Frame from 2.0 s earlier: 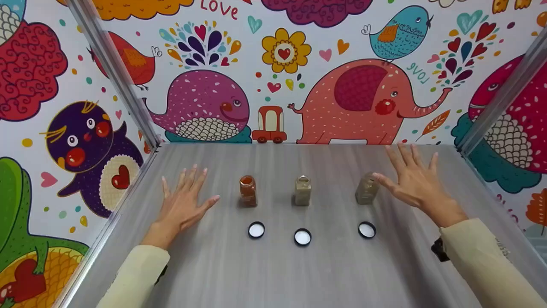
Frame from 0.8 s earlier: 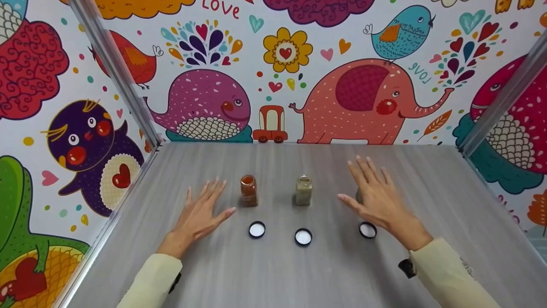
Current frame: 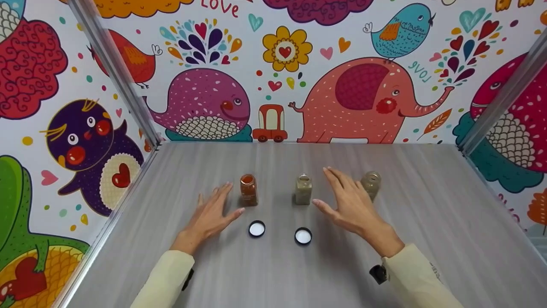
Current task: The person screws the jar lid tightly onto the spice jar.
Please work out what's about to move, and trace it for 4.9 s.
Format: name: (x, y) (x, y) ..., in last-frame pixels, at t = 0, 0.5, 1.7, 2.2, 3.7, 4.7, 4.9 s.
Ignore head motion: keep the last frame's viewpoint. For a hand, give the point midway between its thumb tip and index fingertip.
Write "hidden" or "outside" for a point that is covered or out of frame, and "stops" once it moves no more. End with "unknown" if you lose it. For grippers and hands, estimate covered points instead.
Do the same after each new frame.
black jar lid with white liner: (257, 228) (257, 228) (257, 228) (257, 228) (257, 230) (259, 222) (259, 215)
left hand: (237, 201) (237, 199) (242, 191) (246, 188) (250, 190) stops
right hand: (319, 189) (300, 198) (261, 225) (256, 230) (255, 235) (257, 225) (257, 219)

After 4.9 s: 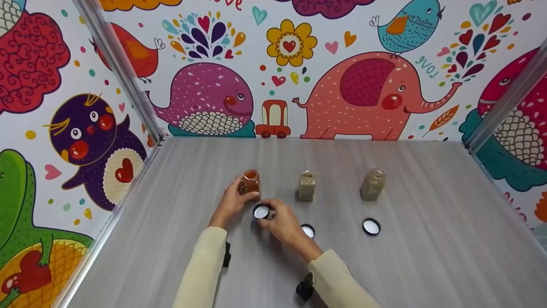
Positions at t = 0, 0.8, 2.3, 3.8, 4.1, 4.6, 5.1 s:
black jar lid with white liner: (262, 211) (263, 192) (257, 171) (248, 173) stops
right hand: (260, 215) (262, 195) (257, 174) (245, 177) stops

